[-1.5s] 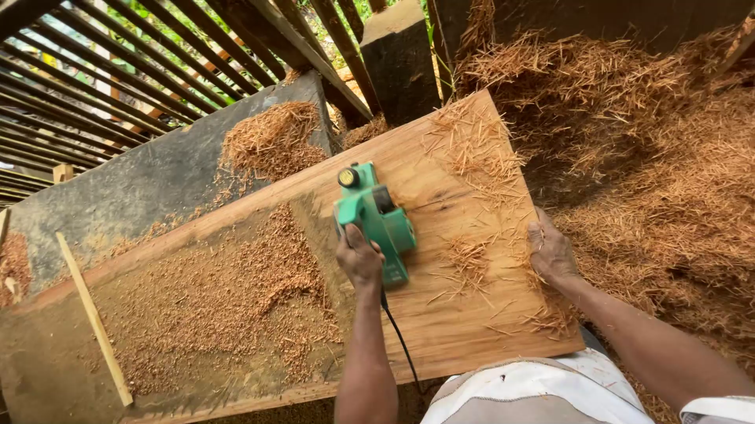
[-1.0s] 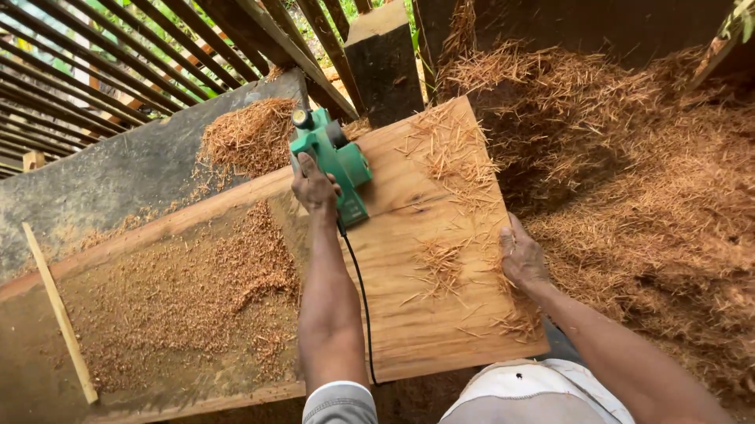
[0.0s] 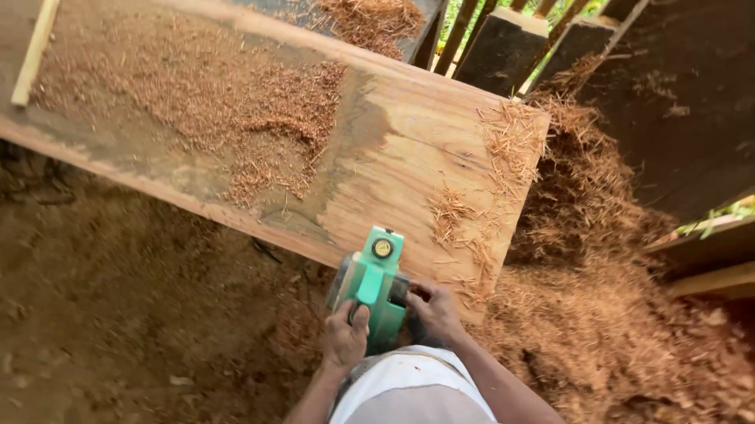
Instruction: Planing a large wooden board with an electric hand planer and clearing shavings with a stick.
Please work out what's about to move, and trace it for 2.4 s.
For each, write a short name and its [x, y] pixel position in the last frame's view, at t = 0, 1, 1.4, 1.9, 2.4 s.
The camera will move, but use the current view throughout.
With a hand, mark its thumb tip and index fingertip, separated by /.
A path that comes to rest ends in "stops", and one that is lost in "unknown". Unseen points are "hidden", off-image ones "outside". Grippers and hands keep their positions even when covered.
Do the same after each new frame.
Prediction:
green electric hand planer: [373, 290] [415, 177] [438, 121] [450, 81] [425, 207]
left hand: [363, 309]/[361, 324] [418, 166]/[414, 189] [440, 101]/[433, 130] [451, 57]/[454, 85] [396, 223]/[412, 228]
right hand: [405, 294]/[397, 288] [444, 176]/[443, 150] [540, 166]/[545, 159] [596, 183]/[606, 179] [454, 210]/[457, 199]

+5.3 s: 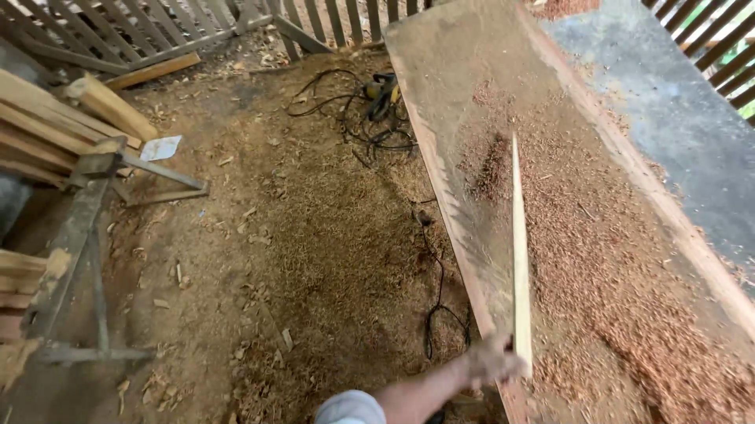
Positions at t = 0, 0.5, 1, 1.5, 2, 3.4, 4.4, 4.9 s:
left hand: [529, 364]/[514, 325] outside outside outside outside outside outside outside

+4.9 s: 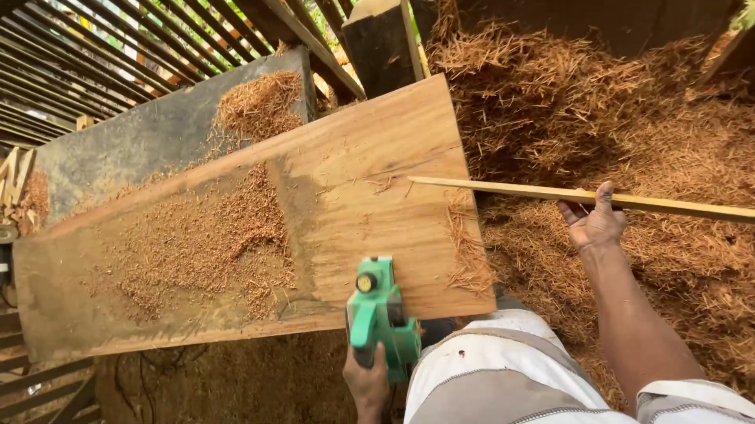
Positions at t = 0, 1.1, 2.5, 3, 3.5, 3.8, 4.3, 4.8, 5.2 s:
green electric hand planer: [381, 320] [335, 126] hidden [340, 130] [351, 253] [366, 351] [328, 261] [301, 168] [295, 149]
long thin wooden stick: [590, 197] [661, 304] outside outside outside [721, 280] [546, 254] [495, 229] [497, 230]
left hand: [380, 344]/[370, 339] [332, 117]/[318, 114] unknown
right hand: [608, 180]/[608, 201] [736, 345]/[746, 353] outside outside outside [667, 243]/[679, 252] [520, 257]/[524, 250] [477, 224]/[487, 228] [461, 204]/[473, 204]

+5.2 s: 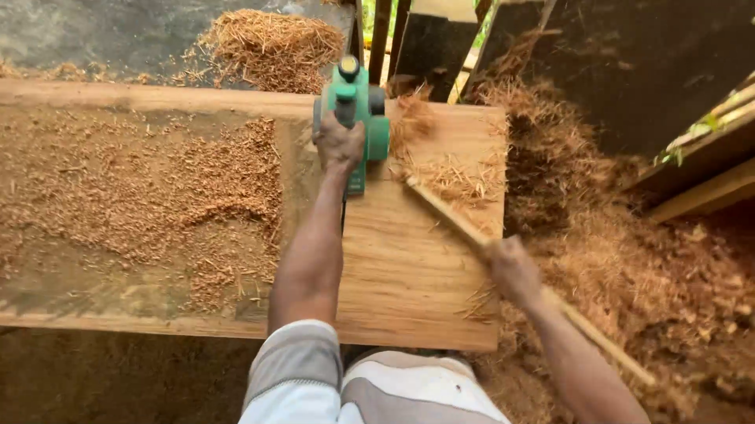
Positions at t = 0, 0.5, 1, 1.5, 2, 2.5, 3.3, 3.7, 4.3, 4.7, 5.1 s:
green electric hand planer: [350, 124] [351, 317] [338, 301] [339, 184] [349, 117] [361, 275] [367, 254] [369, 151] [378, 109] [376, 244] [377, 342]
long thin wooden stick: [528, 280] [569, 334] [545, 337] [547, 334] [528, 381] [570, 310] [565, 399] [539, 353] [566, 304] [509, 380] [528, 369]
left hand: [359, 126]/[348, 128] [357, 338]/[346, 329] [343, 322]/[335, 322] [344, 193]/[336, 186] [353, 111]/[334, 101] [362, 295]/[343, 277] [368, 276]/[360, 267] [371, 159]/[364, 154] [381, 107]/[377, 96] [377, 258]/[358, 248] [384, 373]/[369, 361]
right hand: [498, 245]/[508, 248] [554, 330]/[560, 320] [543, 361]/[541, 362] [544, 338]/[547, 333] [496, 365]/[499, 364] [570, 317]/[569, 326] [546, 388]/[546, 391] [498, 342]/[503, 340] [564, 302]/[568, 315] [511, 388]/[510, 395] [525, 366]/[527, 367]

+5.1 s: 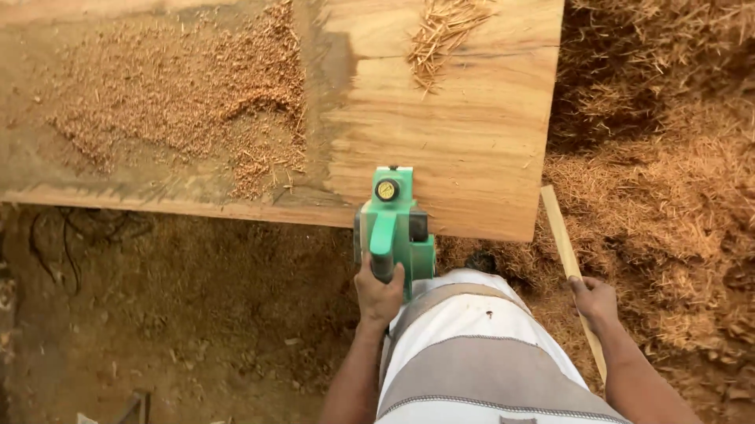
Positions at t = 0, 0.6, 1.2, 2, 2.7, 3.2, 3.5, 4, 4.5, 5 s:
green electric hand planer: [394, 236] [393, 81] outside [377, 236] [373, 133] [379, 33] outside [369, 104] [348, 218] [343, 124]
long thin wooden stick: [574, 283] [600, 262] [562, 291] [584, 265] [587, 276] [566, 283] [562, 298] [560, 312] [564, 268] [563, 266]
left hand: [400, 263]/[387, 252] [395, 95]/[389, 91] outside [379, 261]/[371, 252] [368, 154]/[364, 146] [374, 45]/[370, 32] outside [347, 97]/[350, 103] [330, 241]/[342, 244] [319, 130]/[331, 143]
right hand: [571, 279]/[575, 281] [600, 266]/[605, 266] [562, 300]/[561, 303] [582, 264]/[582, 262] [586, 268]/[587, 270] [567, 277]/[572, 281] [563, 293]/[572, 297] [560, 304]/[559, 307] [560, 259]/[557, 265] [561, 255]/[567, 259]

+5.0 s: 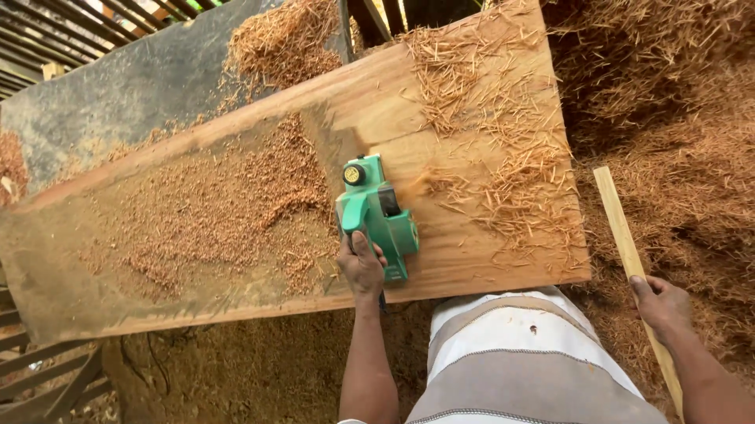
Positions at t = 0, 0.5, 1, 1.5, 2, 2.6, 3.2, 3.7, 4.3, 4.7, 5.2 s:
green electric hand planer: [375, 218] [351, 135] [325, 72] [361, 177] [427, 314] [412, 269] [408, 255] [405, 244] [396, 197] [388, 129] [368, 51]
long thin wooden stick: [639, 286] [651, 275] [585, 240] outside [662, 293] [677, 263] [621, 254] [595, 220] [625, 257] [631, 286] outside
left hand: [356, 232]/[368, 236] [325, 135]/[342, 147] [301, 53]/[325, 73] [339, 180]/[355, 192] [414, 347]/[424, 337] [398, 305]/[405, 288] [393, 291]/[404, 281] [388, 279]/[400, 273] [377, 218]/[392, 225] [362, 133]/[378, 145] [340, 33]/[355, 40]
right hand: [633, 276]/[640, 278] [647, 278]/[658, 274] [538, 231]/[544, 224] outside [653, 284]/[659, 285] [670, 257]/[674, 257] [597, 248]/[598, 250] [587, 212]/[592, 214] [600, 243]/[598, 243] [607, 271]/[599, 273] outside

